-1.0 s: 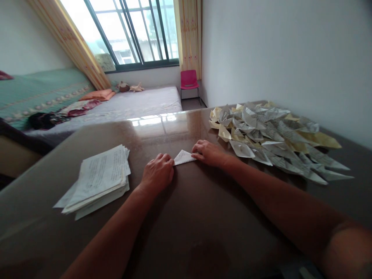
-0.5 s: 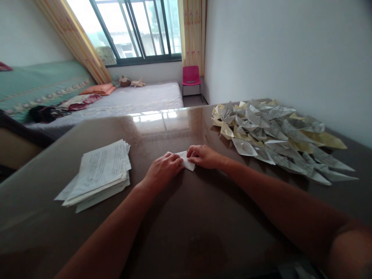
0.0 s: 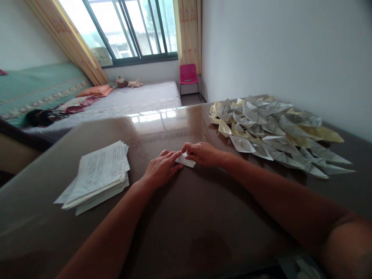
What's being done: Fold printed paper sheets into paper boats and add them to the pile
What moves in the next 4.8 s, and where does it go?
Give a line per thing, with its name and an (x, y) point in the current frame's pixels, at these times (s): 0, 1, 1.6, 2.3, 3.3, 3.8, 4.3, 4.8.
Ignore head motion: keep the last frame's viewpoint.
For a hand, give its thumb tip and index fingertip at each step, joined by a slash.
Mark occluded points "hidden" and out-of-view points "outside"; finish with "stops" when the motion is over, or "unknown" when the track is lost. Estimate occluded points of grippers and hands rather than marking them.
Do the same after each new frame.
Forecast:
white folded printed paper: (184, 160) (184, 157) (185, 158) (185, 158) (173, 162) (172, 162) (176, 153) (185, 161)
left hand: (182, 166)/(183, 153) (186, 164)/(188, 160) (184, 161)/(186, 151) (182, 159)/(183, 156) (178, 155)/(177, 155) (178, 155)/(176, 155) (183, 160)/(185, 155) (173, 168)/(180, 169)
right hand: (186, 159)/(182, 155) (191, 157)/(192, 156) (191, 157)/(191, 158) (190, 159)/(190, 159) (188, 154)/(187, 152) (186, 155)/(185, 157) (185, 154)/(190, 162) (193, 145)/(193, 148)

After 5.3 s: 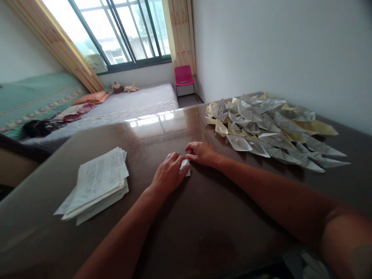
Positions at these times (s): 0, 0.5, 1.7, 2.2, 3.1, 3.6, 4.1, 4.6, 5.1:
white folded printed paper: (185, 166) (186, 164) (185, 166) (186, 164) (181, 158) (180, 158) (179, 162) (178, 153) (178, 149)
left hand: (187, 166)/(187, 161) (188, 164)/(185, 158) (182, 161)/(182, 161) (187, 167)/(188, 161) (178, 163)/(180, 160) (177, 161)/(179, 161) (178, 162)/(179, 163) (167, 156)/(167, 162) (167, 153)/(168, 153)
right hand: (187, 156)/(186, 152) (193, 151)/(192, 153) (189, 155)/(186, 156) (193, 153)/(189, 154) (189, 157)/(185, 157) (188, 156)/(186, 158) (185, 162)/(183, 164) (189, 153)/(191, 158) (190, 150)/(194, 156)

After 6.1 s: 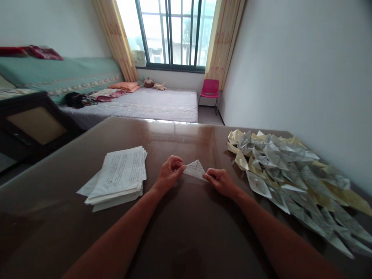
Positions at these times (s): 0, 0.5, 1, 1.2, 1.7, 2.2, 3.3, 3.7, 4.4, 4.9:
white folded printed paper: (195, 170) (186, 160) (185, 166) (188, 168) (191, 174) (193, 177) (192, 176) (190, 178) (192, 175) (191, 175)
left hand: (187, 167)/(183, 165) (185, 166)/(185, 153) (186, 169)/(187, 158) (191, 173)/(191, 161) (194, 179)/(197, 166) (192, 178)/(195, 165) (187, 178)/(190, 179) (188, 181)/(192, 179) (188, 181)/(189, 182) (186, 178)/(187, 178)
right hand: (205, 176)/(210, 183) (194, 168)/(200, 176) (193, 167)/(195, 179) (195, 166)/(196, 162) (192, 173)/(191, 163) (196, 173)/(193, 165) (204, 177)/(197, 175) (193, 183)/(186, 171) (199, 183)/(194, 179) (198, 178)/(195, 177)

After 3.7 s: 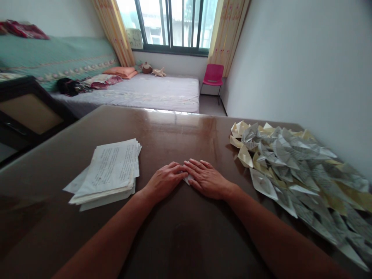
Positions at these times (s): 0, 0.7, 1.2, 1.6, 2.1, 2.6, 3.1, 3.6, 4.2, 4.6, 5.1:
white folded printed paper: (187, 176) (189, 172) (189, 172) (189, 173) (188, 172) (188, 172) (189, 172) (189, 172) (186, 168) (190, 163) (189, 167)
left hand: (184, 179)/(189, 176) (185, 179)/(186, 180) (182, 175)/(184, 175) (181, 174)/(180, 174) (181, 167)/(177, 171) (181, 169)/(181, 167) (181, 177)/(189, 171) (183, 175)/(183, 177) (184, 169)/(182, 169) (184, 169)/(183, 160) (185, 174)/(187, 175)
right hand: (190, 181)/(183, 167) (197, 181)/(192, 176) (196, 176)/(193, 175) (197, 172)/(196, 173) (194, 167)/(197, 169) (192, 166)/(198, 168) (199, 174)/(195, 172) (194, 170)/(197, 168) (191, 168)/(193, 162) (193, 169)/(193, 168) (194, 174)/(193, 173)

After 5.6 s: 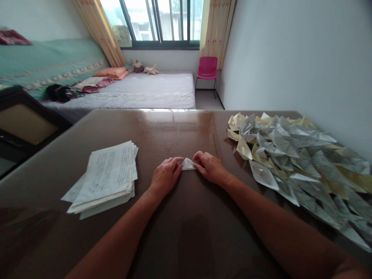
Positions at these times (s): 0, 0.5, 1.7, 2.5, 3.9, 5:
left hand: (182, 166)/(184, 160) (182, 172)/(189, 167) (182, 166)/(180, 154) (183, 167)/(184, 158) (187, 173)/(190, 159) (182, 174)/(182, 175)
right hand: (194, 165)/(195, 162) (194, 171)/(189, 166) (193, 159)/(189, 155) (186, 171)/(181, 160) (189, 175)/(184, 168) (195, 172)/(190, 171)

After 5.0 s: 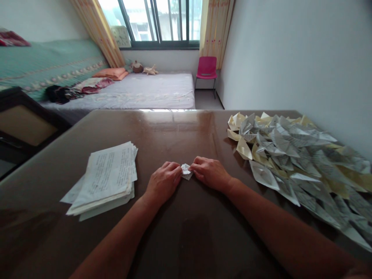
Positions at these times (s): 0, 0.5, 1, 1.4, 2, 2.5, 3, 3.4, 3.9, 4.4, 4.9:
white folded printed paper: (186, 171) (188, 171) (186, 173) (187, 171) (187, 172) (186, 172) (186, 171) (187, 173) (185, 162) (186, 166) (187, 159)
left hand: (181, 174)/(182, 175) (185, 178)/(187, 175) (188, 181)/(188, 168) (187, 176)/(185, 174) (183, 170)/(184, 170) (183, 171)/(185, 173) (182, 170)/(183, 172) (181, 170)/(183, 172) (172, 161)/(171, 162) (182, 173)/(184, 168) (178, 164)/(173, 169)
right hand: (195, 172)/(190, 172) (189, 176)/(186, 169) (190, 177)/(185, 166) (190, 175)/(190, 167) (188, 170)/(187, 169) (189, 170)/(189, 173) (188, 170)/(187, 168) (190, 169)/(190, 172) (196, 156)/(197, 159) (196, 160)/(193, 162) (200, 151)/(200, 155)

